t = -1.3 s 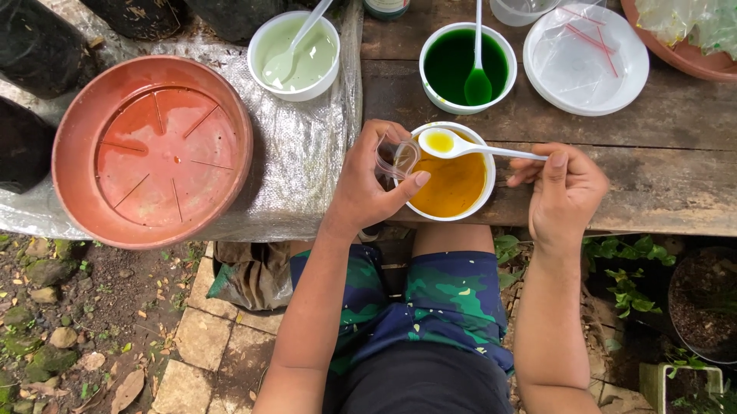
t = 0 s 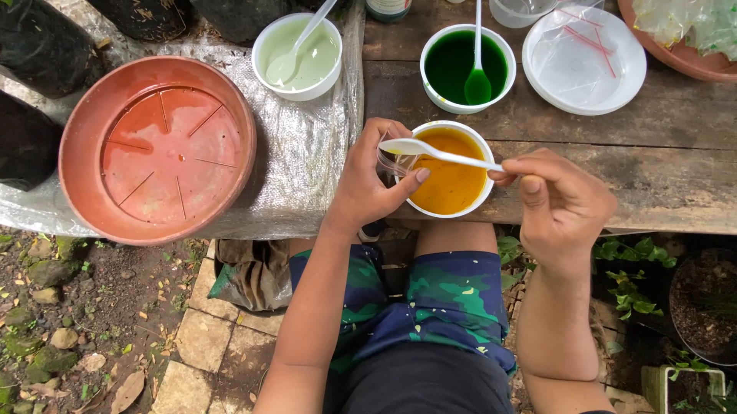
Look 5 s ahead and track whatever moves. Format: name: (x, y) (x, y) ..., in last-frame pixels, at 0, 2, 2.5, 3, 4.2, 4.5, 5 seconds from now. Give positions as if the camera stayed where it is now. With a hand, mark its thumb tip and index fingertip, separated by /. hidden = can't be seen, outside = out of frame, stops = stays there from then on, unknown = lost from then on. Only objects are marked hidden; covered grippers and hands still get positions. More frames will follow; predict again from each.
white plastic spoon: (438, 154) (461, 142) (461, 142) (455, 142) (460, 143) stops

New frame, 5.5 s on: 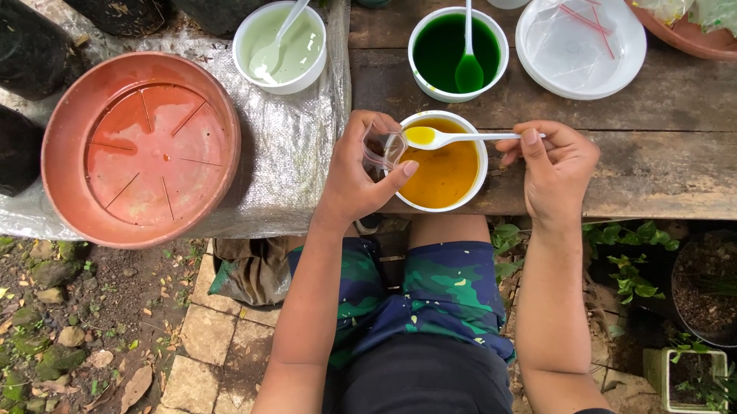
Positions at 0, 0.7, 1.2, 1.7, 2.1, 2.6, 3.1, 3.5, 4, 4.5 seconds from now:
white plastic spoon: (454, 137) (467, 130) (455, 135) (428, 149) (442, 136) (459, 141) (457, 137) (456, 137) (463, 133) (444, 132)
right hand: (530, 127)/(519, 126) (545, 126)/(533, 125) (538, 136)/(528, 132) (514, 156)/(505, 151) (527, 143)/(519, 133) (534, 131)/(520, 132) (529, 131)/(516, 128) (532, 132)/(518, 130) (539, 133)/(526, 132) (532, 142)/(519, 134)

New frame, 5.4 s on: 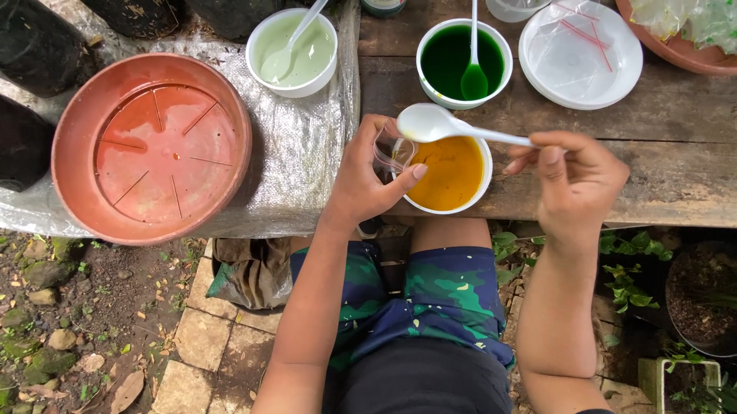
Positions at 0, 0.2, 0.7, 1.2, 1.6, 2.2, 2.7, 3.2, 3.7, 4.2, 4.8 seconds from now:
white plastic spoon: (468, 130) (489, 127) (467, 150) (465, 145) (464, 144) (464, 144) (464, 144) (464, 146) (466, 145) (473, 132) (431, 151)
right hand: (545, 145)/(531, 138) (574, 132)/(554, 132) (543, 142)/(526, 144) (535, 141)/(520, 142) (533, 141)/(519, 142) (533, 140)/(519, 141) (534, 142)/(521, 138) (536, 142)/(523, 140) (540, 144)/(525, 140) (560, 147)/(543, 137) (506, 171)/(497, 166)

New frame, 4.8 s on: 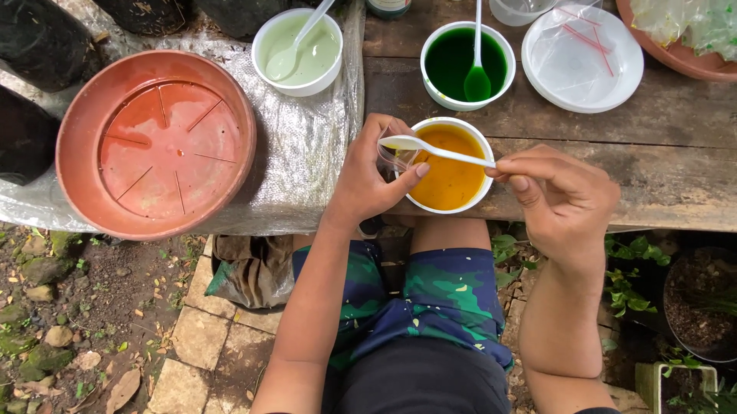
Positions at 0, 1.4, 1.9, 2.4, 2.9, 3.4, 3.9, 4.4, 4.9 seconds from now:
white plastic spoon: (435, 151) (467, 144) (467, 144) (467, 147) (468, 149) (472, 145) (470, 136) (443, 152) (477, 129)
right hand: (510, 171)/(500, 166) (538, 143)/(522, 139) (537, 144)/(523, 140) (539, 144)/(524, 141) (542, 146)/(525, 142) (548, 148)/(530, 144) (548, 156)/(535, 144) (517, 177)/(509, 167) (555, 139)/(536, 135)

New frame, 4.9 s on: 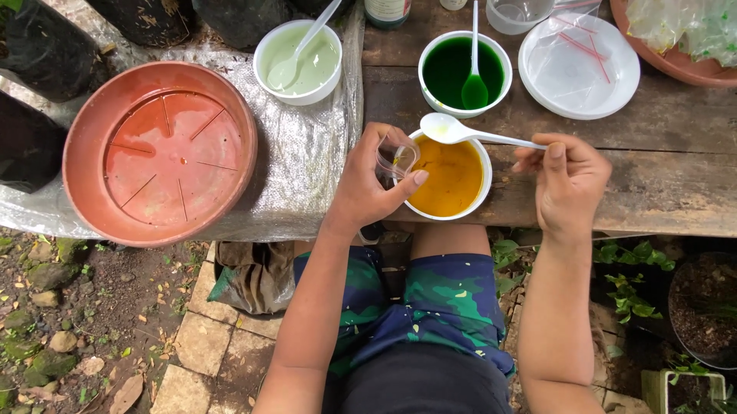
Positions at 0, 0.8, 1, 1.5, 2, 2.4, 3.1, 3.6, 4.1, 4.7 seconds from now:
white plastic spoon: (476, 135) (464, 151) (463, 150) (464, 152) (464, 152) (474, 144) (441, 153) (468, 142) (468, 156) (463, 153)
right hand: (553, 145)/(535, 140) (535, 146)/(516, 145) (535, 146)/(515, 145) (534, 147)/(516, 145) (540, 148)/(521, 146) (556, 154)/(537, 148) (516, 177)/(507, 167) (538, 163)/(530, 152) (537, 154)/(525, 151) (530, 153)/(520, 149)

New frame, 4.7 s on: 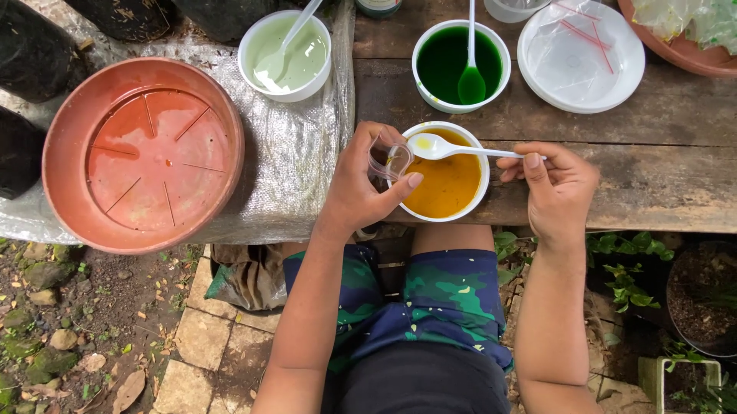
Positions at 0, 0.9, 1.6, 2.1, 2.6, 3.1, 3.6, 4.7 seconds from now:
white plastic spoon: (461, 149) (461, 149) (466, 144) (423, 161) (467, 134) (460, 148) stops
small clear zip bag: (390, 162) (390, 162) (387, 163) (380, 165) (306, 191) (83, 277) (246, 206) (375, 160)
left hand: (417, 174)/(389, 149) (417, 177)/(390, 148) (417, 175)/(394, 142) (413, 169)/(387, 135) (281, 192)/(308, 135) outside/(112, 198) (249, 201)/(264, 150) (404, 162)/(377, 145)
right hand: (530, 149)/(519, 144) (531, 149)/(519, 144) (546, 158)/(534, 150) (501, 185)/(489, 181) (545, 138)/(529, 133) (531, 148)/(519, 142) (520, 152)/(515, 144) (523, 155)/(517, 146)

